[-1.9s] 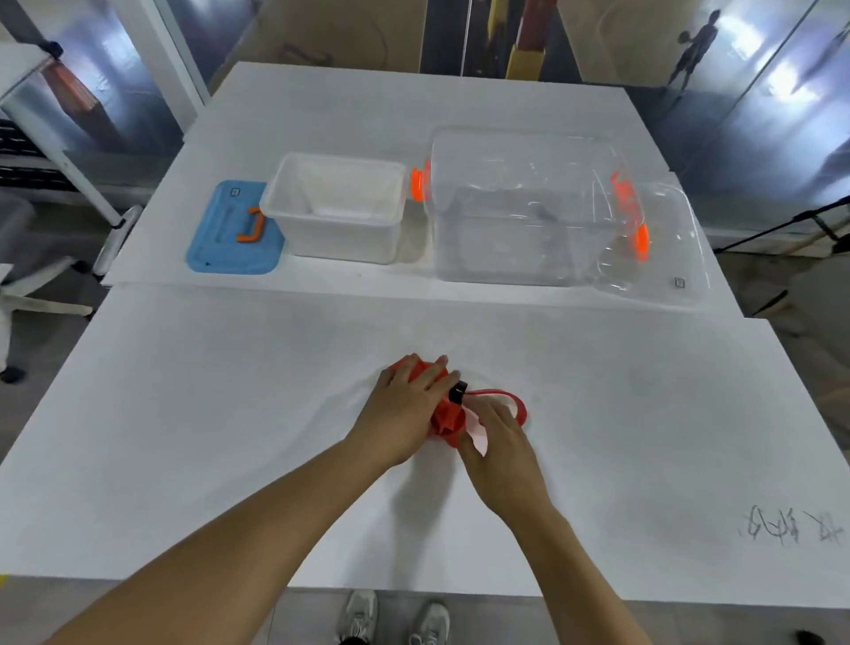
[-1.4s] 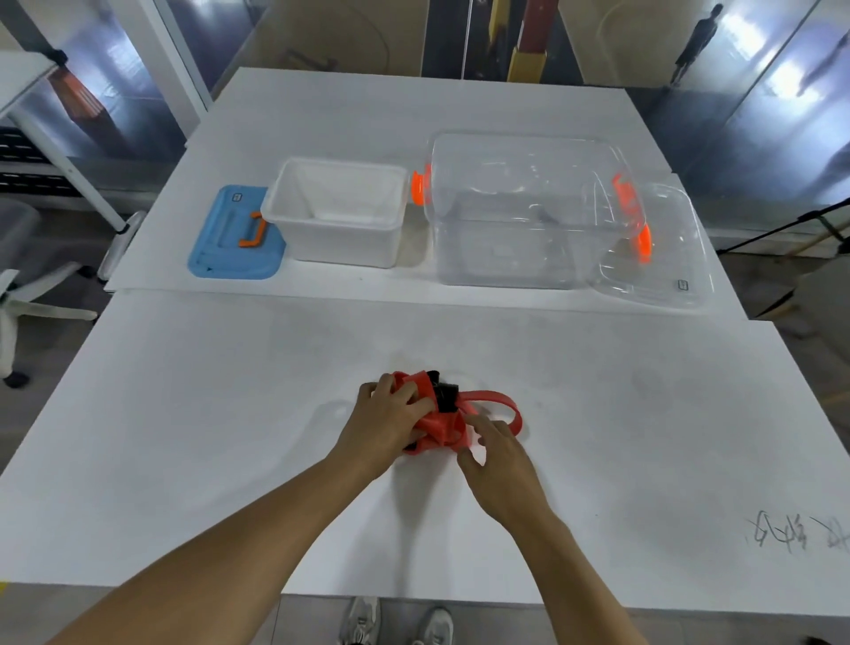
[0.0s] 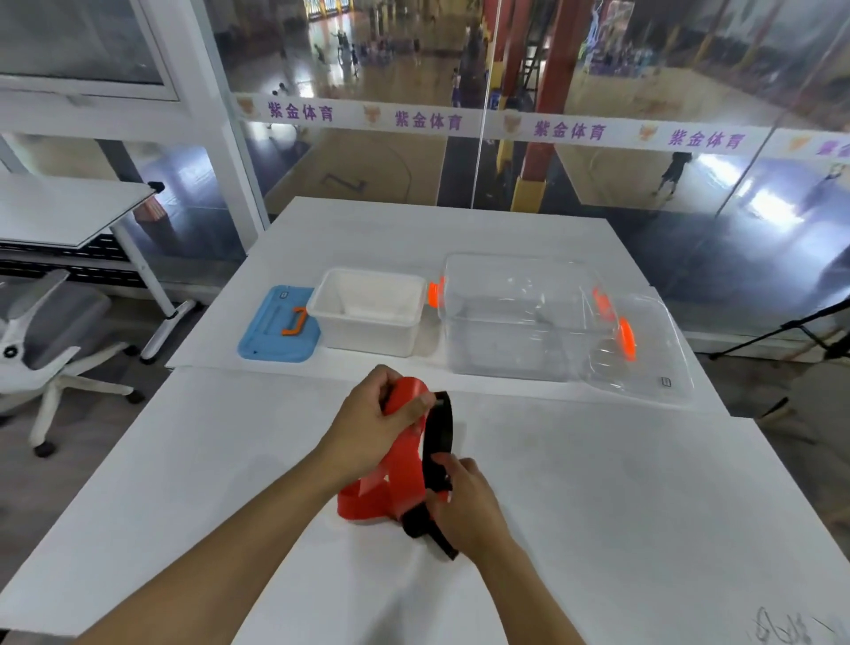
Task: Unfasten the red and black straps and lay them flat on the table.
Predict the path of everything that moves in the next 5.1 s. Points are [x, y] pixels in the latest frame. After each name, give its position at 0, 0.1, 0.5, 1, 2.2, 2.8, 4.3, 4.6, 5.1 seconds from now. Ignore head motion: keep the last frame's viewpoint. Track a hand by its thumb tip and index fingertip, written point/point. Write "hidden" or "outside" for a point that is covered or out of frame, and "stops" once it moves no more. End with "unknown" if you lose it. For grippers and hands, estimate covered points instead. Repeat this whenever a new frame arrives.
red strap: [396, 459] [396, 455] [407, 406] [394, 350] [410, 423] [388, 416] [307, 444] [322, 443] [331, 471]
black strap: [436, 472] [420, 498] [418, 533] [430, 492] [416, 534] [390, 531] [512, 495] [520, 485] [479, 506]
left hand: [436, 391]/[411, 393] [431, 391]/[406, 389] [425, 327]/[409, 327] [364, 363]/[346, 370] [417, 428]/[419, 433] [393, 419]/[397, 421] [281, 415]/[290, 432] [295, 412]/[299, 426] [302, 468]/[304, 479]
right hand: [431, 493]/[432, 453] [422, 498]/[419, 448] [418, 454]/[427, 428] [460, 414]/[463, 416] [450, 450]/[443, 437] [421, 468]/[425, 476] [611, 409]/[616, 418] [576, 422]/[588, 410] [492, 491]/[498, 456]

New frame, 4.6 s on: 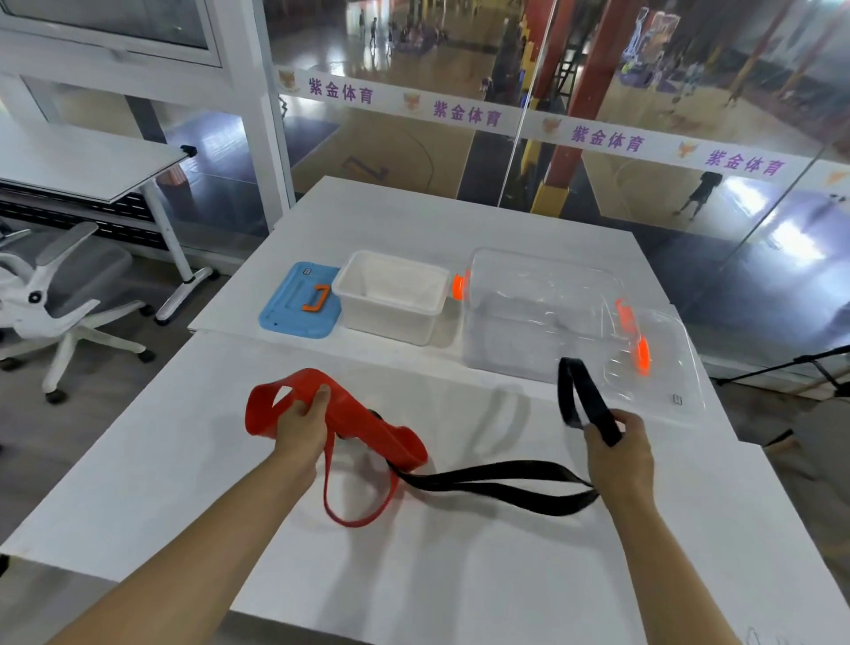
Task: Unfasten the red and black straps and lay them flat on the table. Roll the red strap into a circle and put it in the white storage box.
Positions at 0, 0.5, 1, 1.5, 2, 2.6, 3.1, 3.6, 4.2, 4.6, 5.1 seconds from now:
red strap: [345, 416] [349, 445] [345, 456] [355, 465] [366, 465] [365, 469] [367, 466] [369, 466] [382, 462] [365, 458] [402, 456]
black strap: [538, 479] [493, 489] [483, 474] [518, 483] [540, 471] [531, 468] [559, 470] [637, 494] [670, 523] stops
left hand: [323, 383]/[324, 398] [322, 438]/[322, 450] [385, 519]/[388, 463] [404, 558]/[404, 478] [435, 541]/[446, 484] [424, 558]/[429, 514] [428, 528]/[422, 516] [437, 526]/[430, 515] [449, 494]/[454, 485] [444, 469]/[448, 466] [459, 360]/[453, 349]
right hand: [596, 425]/[609, 415] [503, 483]/[511, 451] [445, 530]/[451, 485] [552, 510]/[553, 506] [511, 529]/[528, 511] [490, 534]/[502, 517] [546, 507]/[554, 499] [651, 527]/[664, 518] [506, 486]/[501, 475] [468, 451]/[459, 443] [466, 365]/[479, 346]

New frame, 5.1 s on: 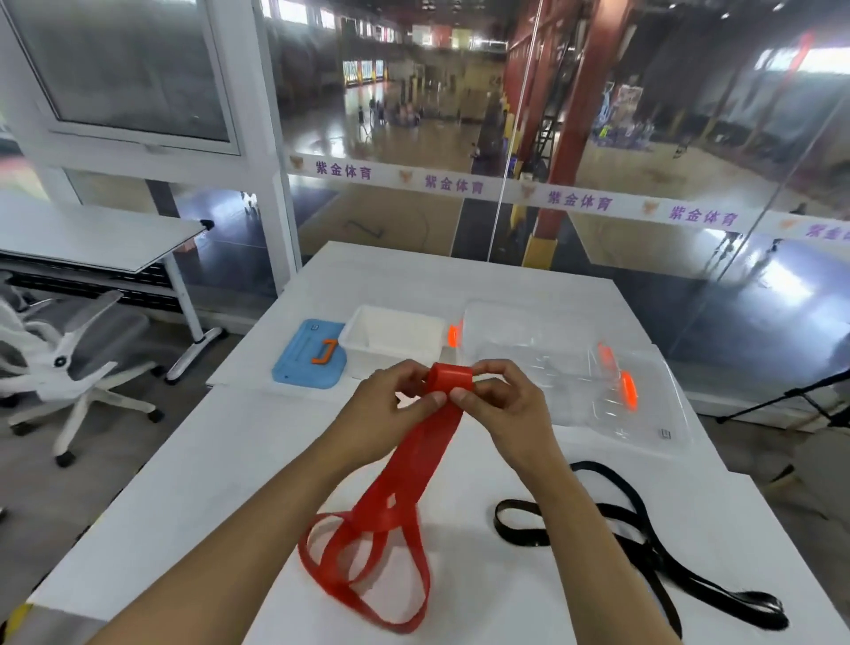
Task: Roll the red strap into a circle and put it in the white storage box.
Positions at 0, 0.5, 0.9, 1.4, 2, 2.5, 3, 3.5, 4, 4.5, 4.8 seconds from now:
red strap: [405, 472] [460, 414] [436, 339] [436, 339] [420, 349] [422, 377] [429, 354] [429, 379] [425, 400] [423, 380] [427, 398]
left hand: [447, 389]/[443, 382] [434, 293]/[428, 277] [416, 333]/[441, 291] [403, 343]/[402, 340] [391, 327]/[404, 338] [412, 377]/[421, 381] [420, 335]/[426, 334] [433, 365]/[435, 372] [431, 391]/[436, 390] [423, 361]/[431, 366] [421, 386]/[429, 389]
right hand: [454, 395]/[465, 379] [470, 323]/[451, 348] [447, 351]/[436, 336] [456, 364]/[446, 357] [402, 364]/[415, 320] [421, 388]/[411, 362] [401, 390]/[424, 321] [414, 393]/[426, 345] [397, 424]/[418, 362] [404, 396]/[425, 352] [415, 418]/[409, 368]

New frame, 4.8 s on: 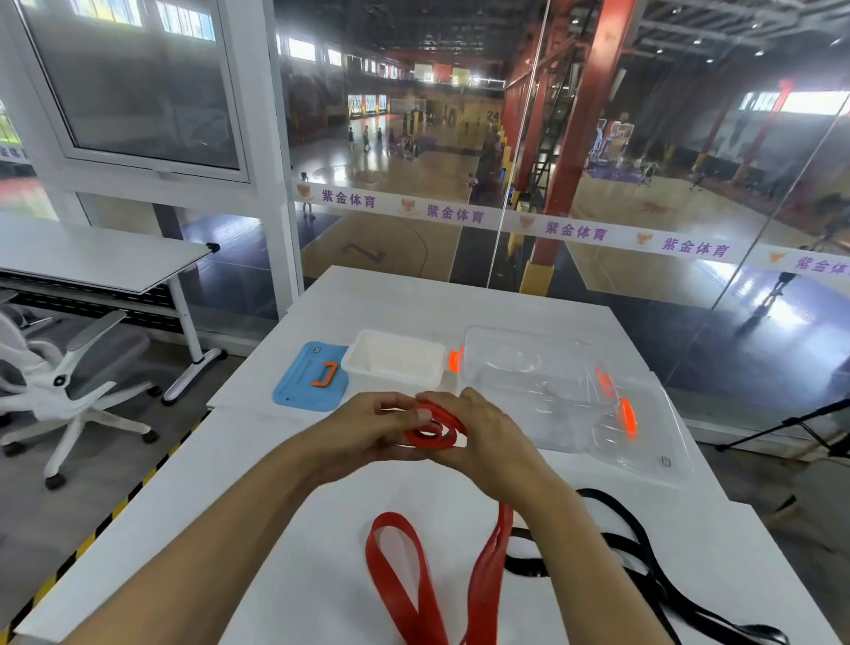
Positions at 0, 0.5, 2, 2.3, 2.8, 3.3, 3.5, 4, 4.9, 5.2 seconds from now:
red strap: [434, 426] [443, 402] [447, 390] [448, 396] [437, 421] [446, 400] [443, 412] [435, 438] [452, 411] [446, 423]
left hand: [430, 413]/[436, 416] [448, 386]/[451, 380] [450, 369]/[451, 367] [447, 376]/[449, 378] [454, 407]/[455, 397] [454, 372]/[449, 373] [449, 392]/[449, 394] [445, 424]/[448, 410] [452, 387]/[441, 394] [445, 415]/[444, 423]
right hand: [423, 445]/[417, 395] [420, 434]/[441, 367] [414, 424]/[457, 352] [428, 419]/[451, 358] [432, 449]/[431, 355] [414, 423]/[452, 361] [418, 431]/[445, 370] [429, 466]/[423, 379] [415, 438]/[466, 378] [424, 451]/[454, 378]

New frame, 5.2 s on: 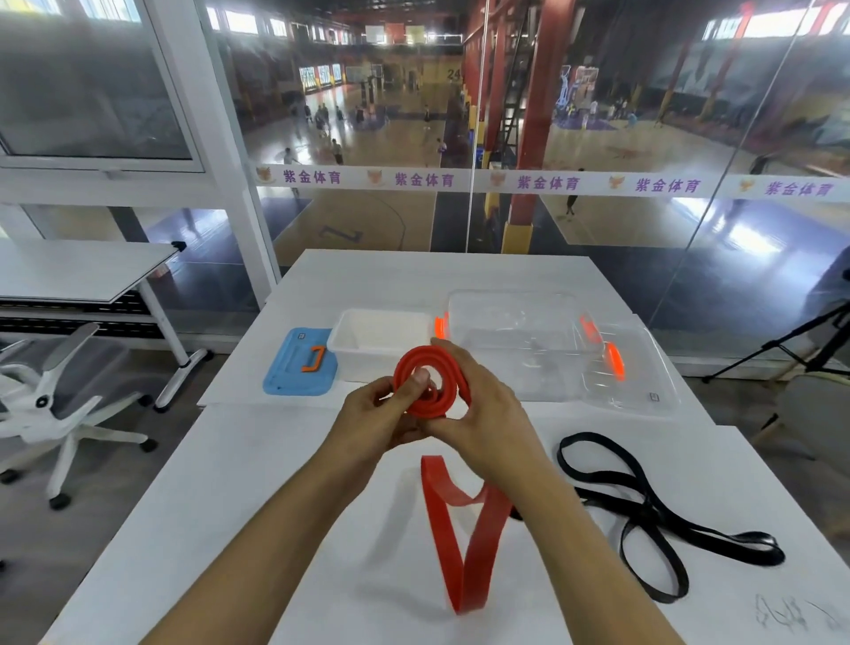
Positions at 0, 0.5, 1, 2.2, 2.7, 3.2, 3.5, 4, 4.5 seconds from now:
red strap: [430, 383] [416, 417] [417, 399] [430, 406] [434, 414] [423, 427] [419, 389] [427, 402] [401, 436]
left hand: [427, 374]/[429, 385] [416, 403]/[417, 382] [407, 376]/[409, 376] [423, 391]/[422, 381] [428, 404]/[429, 403] [429, 412]/[428, 391] [408, 363]/[411, 359] [410, 382]/[411, 394] [420, 406]/[417, 397]
right hand: [412, 414]/[434, 338] [421, 445]/[407, 358] [396, 439]/[435, 355] [420, 465]/[442, 353] [410, 455]/[431, 369] [426, 477]/[416, 365] [412, 450]/[437, 342] [407, 448]/[429, 356] [407, 476]/[403, 359]

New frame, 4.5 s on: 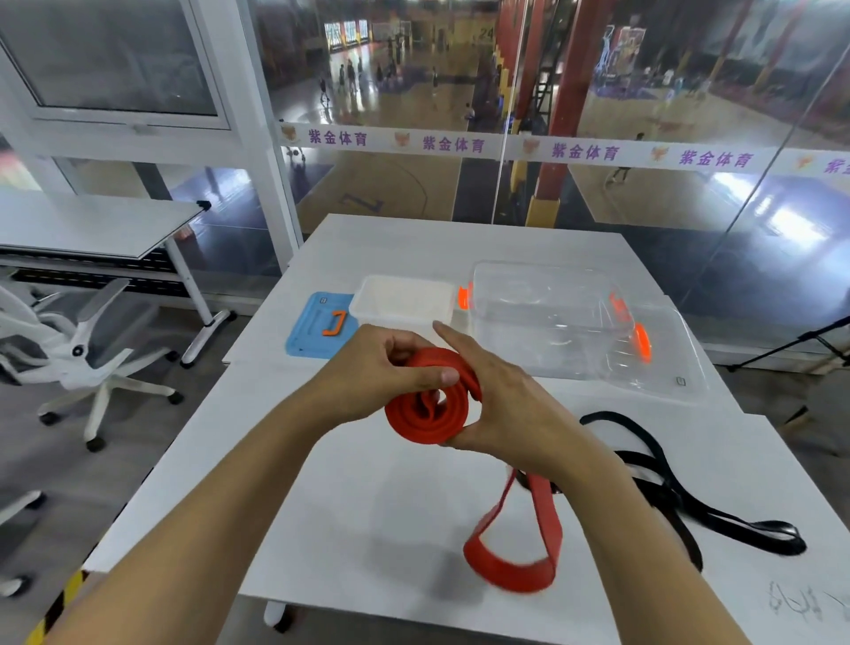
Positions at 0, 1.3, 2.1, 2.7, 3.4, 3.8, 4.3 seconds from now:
red strap: [430, 398] [442, 368] [454, 405] [448, 357] [443, 418] [453, 380] [464, 388]
left hand: [452, 369]/[448, 359] [435, 332]/[442, 348] [454, 373]/[458, 377] [431, 329]/[441, 340] [468, 396]/[463, 387] [453, 349]/[448, 351] [448, 362]/[456, 378]
right hand: [434, 438]/[435, 320] [453, 426]/[467, 327] [471, 460]/[444, 353] [439, 425]/[473, 311] [463, 467]/[435, 360] [462, 426]/[467, 323] [467, 448]/[469, 344]

